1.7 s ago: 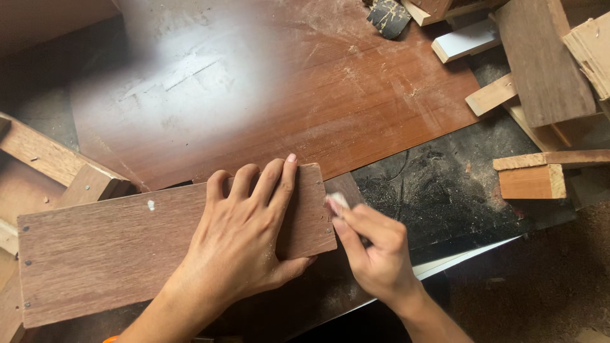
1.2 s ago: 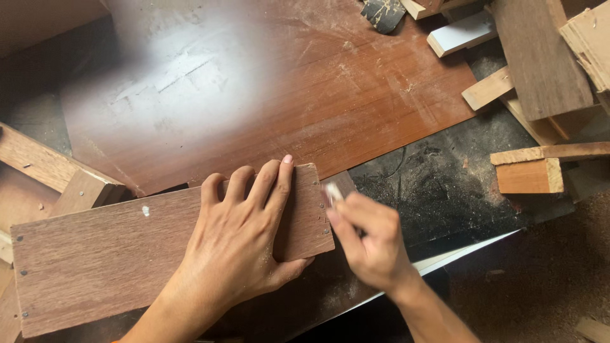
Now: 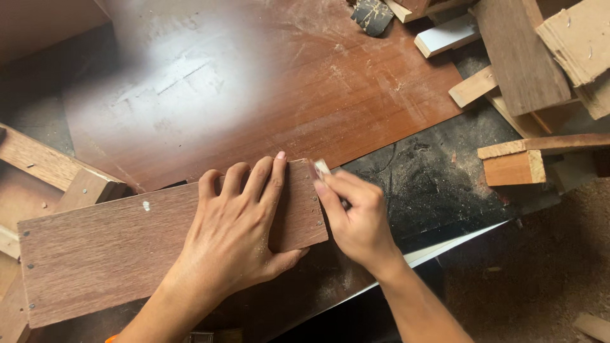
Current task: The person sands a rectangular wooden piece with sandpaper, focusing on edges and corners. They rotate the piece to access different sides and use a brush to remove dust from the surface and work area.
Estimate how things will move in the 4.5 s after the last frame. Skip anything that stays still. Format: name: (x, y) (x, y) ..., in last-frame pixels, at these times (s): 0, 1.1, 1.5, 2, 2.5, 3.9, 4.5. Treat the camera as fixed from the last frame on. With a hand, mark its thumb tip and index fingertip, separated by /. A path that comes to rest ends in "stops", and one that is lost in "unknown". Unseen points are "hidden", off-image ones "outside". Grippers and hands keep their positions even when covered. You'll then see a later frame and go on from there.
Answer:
folded reddish sandpaper: (319, 171) (329, 182) (331, 208) (325, 215) (310, 183) (316, 183) (319, 187)
right hand: (322, 189)/(318, 184) (339, 192)/(327, 188) (331, 219)/(324, 193) (328, 246)/(323, 196) (315, 200)/(309, 157) (318, 210)/(312, 163) (319, 206)/(312, 166)

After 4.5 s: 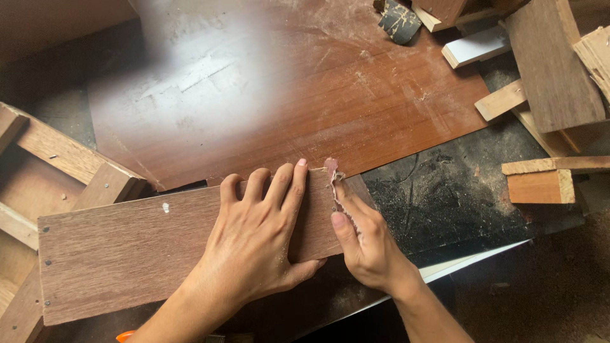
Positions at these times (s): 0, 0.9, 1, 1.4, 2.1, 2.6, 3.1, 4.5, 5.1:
folded reddish sandpaper: (338, 192) (339, 251) (331, 226) (335, 249) (343, 260) (337, 209) (332, 181) (332, 228) (327, 217)
right hand: (338, 212)/(331, 171) (346, 264)/(337, 229) (341, 247)/(335, 210) (354, 269)/(341, 234) (353, 280)/(341, 238) (341, 242)/(343, 191) (339, 200)/(330, 164) (343, 249)/(332, 212) (340, 243)/(329, 206)

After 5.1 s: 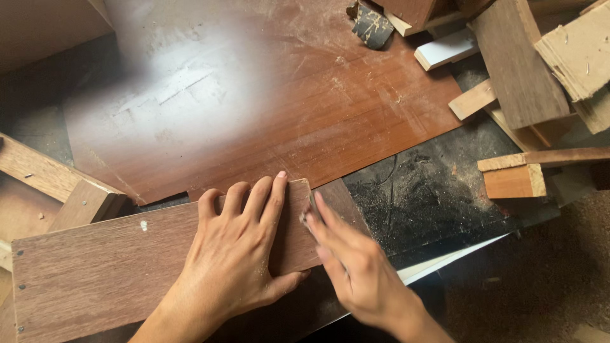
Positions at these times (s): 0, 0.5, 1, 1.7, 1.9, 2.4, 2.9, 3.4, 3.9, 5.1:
folded reddish sandpaper: (308, 222) (301, 189) (308, 210) (303, 200) (317, 230) (313, 212) (310, 216) (314, 235) (318, 248) (325, 256)
left hand: (296, 279)/(274, 173) (301, 275)/(277, 171) (298, 277)/(277, 174) (294, 277)/(276, 172) (298, 274)/(272, 169) (298, 274)/(274, 170) (295, 276)/(274, 171) (297, 268)/(275, 166) (301, 269)/(274, 165) (302, 267)/(270, 167)
right hand: (321, 247)/(309, 211) (313, 215)/(305, 185) (316, 236)/(312, 199) (308, 220)/(304, 185) (329, 249)/(315, 213) (318, 231)/(310, 197) (316, 239)/(310, 202) (325, 260)/(319, 222) (327, 264)/(317, 227) (332, 273)/(322, 235)

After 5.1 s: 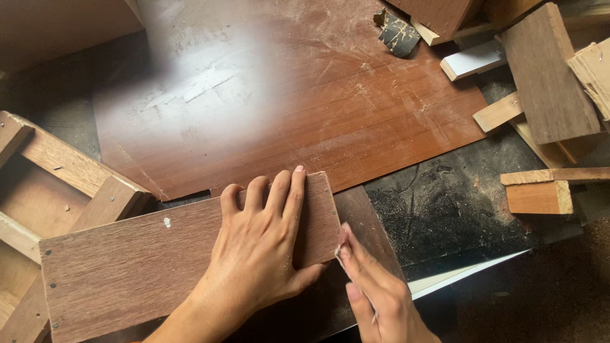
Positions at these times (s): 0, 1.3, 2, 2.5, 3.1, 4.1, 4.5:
rectangular wooden piece: (193, 254) (191, 252) (189, 253) (193, 257) (205, 279) (220, 281) (217, 283)
folded reddish sandpaper: (343, 257) (345, 266) (338, 254) (345, 264) (318, 194) (319, 176) (308, 173)
left hand: (318, 268)/(294, 166) (315, 268)/(293, 166) (313, 267)/(293, 168) (312, 270)/(293, 168) (315, 253)/(263, 164) (300, 200)/(269, 193) (320, 244)/(281, 216)
right hand: (349, 275)/(340, 237) (353, 283)/(340, 247) (337, 269)/(343, 225) (342, 280)/(349, 235) (325, 210)/(310, 174) (311, 176)/(294, 156) (304, 178)/(286, 155)

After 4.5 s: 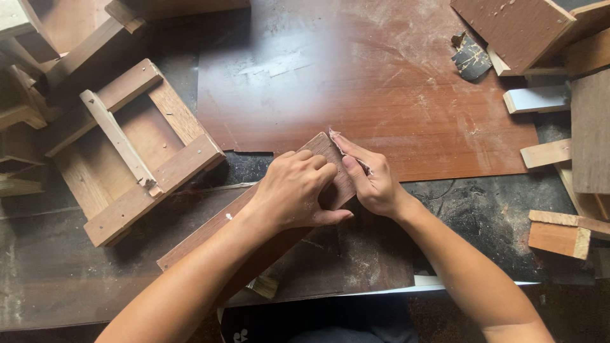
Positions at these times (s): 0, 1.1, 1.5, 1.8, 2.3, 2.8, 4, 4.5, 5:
folded reddish sandpaper: (351, 155) (329, 148) (342, 167) (354, 174) (350, 169) (333, 156) (338, 167) (348, 168) (351, 167)
left hand: (346, 216)/(319, 184) (341, 210)/(321, 189) (341, 209)/(323, 188) (342, 211)/(322, 187) (342, 213)/(318, 191) (340, 210)/(320, 189) stops
right hand: (346, 158)/(336, 136) (337, 160)/(325, 136) (349, 178)/(337, 154) (361, 182)/(346, 159) (358, 183)/(350, 156) (342, 170)/(331, 143) (344, 179)/(338, 149) (351, 183)/(349, 152) (354, 184)/(355, 155)

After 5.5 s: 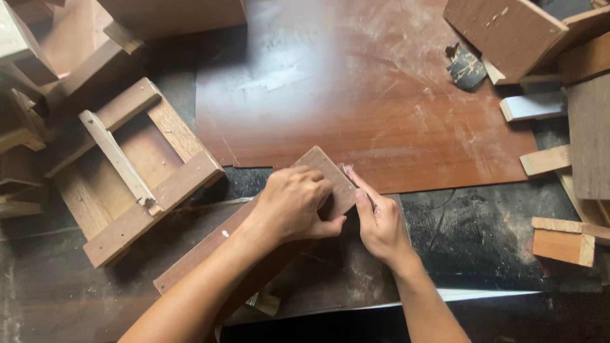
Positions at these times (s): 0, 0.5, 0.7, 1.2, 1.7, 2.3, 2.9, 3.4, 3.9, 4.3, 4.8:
folded reddish sandpaper: (353, 179) (352, 185) (353, 191) (356, 183) (376, 192) (365, 195) (362, 195) (375, 201) (385, 208) (375, 195) (371, 200)
left hand: (343, 221)/(317, 200) (341, 223)/(314, 204) (343, 223)/(314, 204) (337, 218)/(310, 203) (338, 214)/(310, 201) (339, 213)/(311, 194) (338, 215)/(311, 198) (329, 234)/(324, 206) (323, 195)/(326, 180) (323, 198)/(322, 192) (318, 200)/(327, 191)
right hand: (360, 197)/(357, 173) (356, 195)/(354, 167) (353, 207)/(355, 174) (356, 192)/(356, 170) (385, 202)/(373, 180) (360, 211)/(362, 182) (363, 211)/(364, 186) (383, 215)/(373, 192) (392, 227)/(384, 202) (374, 217)/(374, 188) (372, 225)/(371, 200)

